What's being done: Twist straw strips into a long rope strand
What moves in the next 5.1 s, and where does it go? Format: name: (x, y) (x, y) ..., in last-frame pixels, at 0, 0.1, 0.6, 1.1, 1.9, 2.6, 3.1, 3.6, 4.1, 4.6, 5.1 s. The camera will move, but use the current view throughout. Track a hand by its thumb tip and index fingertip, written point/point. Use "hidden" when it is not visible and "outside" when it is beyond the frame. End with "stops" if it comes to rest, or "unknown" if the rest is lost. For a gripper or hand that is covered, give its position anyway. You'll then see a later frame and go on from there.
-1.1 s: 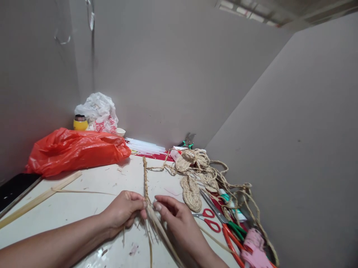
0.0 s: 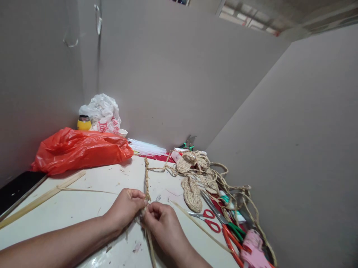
left hand: (149, 204)/(147, 201) (150, 200)/(147, 200) (152, 199)/(146, 193) (149, 199)/(147, 201) (145, 192)/(146, 199) (146, 204)/(147, 213) (150, 206)/(147, 213) (145, 210)/(144, 219) (153, 207)/(148, 214) (155, 203)/(148, 212) (145, 208)/(149, 217)
right hand: (144, 210)/(147, 223) (151, 203)/(154, 217) (146, 197)/(149, 211) (148, 199)/(155, 214) (149, 198)/(150, 212) (147, 204)/(151, 214) (144, 212)/(141, 217) (143, 211)/(143, 227) (141, 228)/(145, 245) (148, 202)/(146, 218) (147, 205)/(153, 219)

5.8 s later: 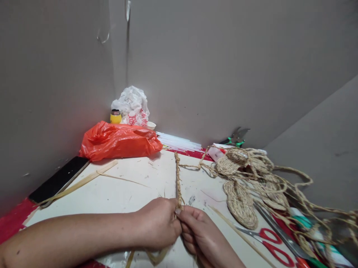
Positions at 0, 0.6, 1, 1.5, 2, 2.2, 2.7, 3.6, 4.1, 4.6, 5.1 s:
narrow straw strip: (242, 237) (242, 237) (242, 237) (242, 237) (228, 251) (223, 257) (205, 248) (219, 265) (215, 263) hidden hidden
left hand: (180, 228)/(184, 223) (175, 204)/(178, 217) (178, 205)/(175, 218) (183, 205)/(173, 209) (181, 207)/(174, 207) (181, 207)/(174, 208) (184, 206)/(176, 208) (185, 208)/(177, 215) (180, 207)/(175, 214) (180, 207)/(177, 216) (182, 207)/(178, 206)
right hand: (173, 207)/(182, 222) (177, 207)/(179, 218) (175, 208)/(179, 219) (213, 201)/(208, 206) unknown

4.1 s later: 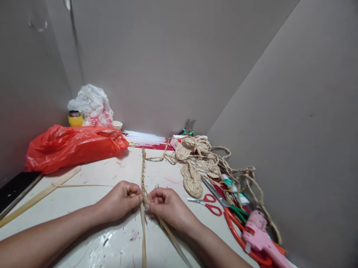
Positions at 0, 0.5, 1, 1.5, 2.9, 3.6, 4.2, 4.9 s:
left hand: (144, 198)/(141, 207) (145, 199)/(143, 207) (146, 199)/(143, 199) (144, 194)/(142, 195) (139, 206)/(143, 209) (137, 202)/(139, 205) (132, 203)/(134, 207) (135, 211)/(135, 218)
right hand: (145, 205)/(148, 207) (141, 204)/(142, 219) (139, 204)/(140, 220) (143, 191)/(142, 196) (137, 197)/(147, 213) (139, 200)/(142, 208) (137, 199)/(148, 215) (138, 199)/(149, 213)

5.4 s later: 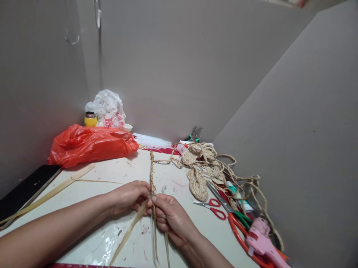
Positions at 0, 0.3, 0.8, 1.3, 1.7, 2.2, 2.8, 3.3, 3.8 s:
left hand: (152, 197)/(155, 196) (152, 200)/(152, 203) (154, 198)/(153, 207) (156, 201)/(151, 209) (152, 203)/(149, 208) (154, 200)/(148, 206) (158, 199)/(151, 204) (150, 204)/(150, 213) (153, 218)/(157, 210)
right hand: (151, 196)/(152, 207) (152, 196)/(154, 207) (152, 196)/(155, 210) (153, 202)/(153, 214) (157, 204)/(162, 217) (147, 210)/(148, 224) (156, 193)/(154, 203) (151, 197)/(157, 212) (149, 200)/(159, 217)

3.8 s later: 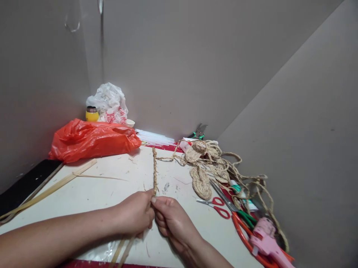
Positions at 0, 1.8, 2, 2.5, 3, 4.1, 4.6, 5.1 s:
braided straw rope: (155, 186) hidden hidden hidden hidden (148, 180) (148, 178) (148, 176)
wide straw strip: (55, 188) (55, 188) (55, 193) (43, 201) (139, 223) (160, 229) (153, 218) (147, 222)
right hand: (152, 197)/(161, 214) (113, 175)/(108, 176) (89, 173)/(86, 169) (73, 158)/(76, 161) (142, 164)/(150, 150) (153, 214)/(149, 198) (149, 216)/(146, 207) (147, 214)/(145, 210)

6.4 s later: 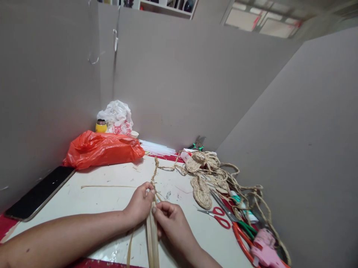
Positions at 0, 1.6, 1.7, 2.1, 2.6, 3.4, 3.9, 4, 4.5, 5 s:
braided straw rope: (153, 185) (152, 186) (152, 186) (152, 187) (157, 191) (160, 189) stops
wide straw strip: (152, 237) (154, 246) (153, 246) (175, 227) (99, 179) stops
thin split straw strip: hidden hidden outside (191, 245) (204, 221) (171, 201) (168, 204) (167, 205) (188, 237) (185, 245)
left hand: (156, 190)/(154, 194) (155, 189)/(152, 194) (155, 189)/(152, 194) (156, 194)/(155, 196) (161, 197)/(157, 198) (164, 196)/(160, 200) (165, 199)/(162, 203) (164, 200)/(161, 202) stops

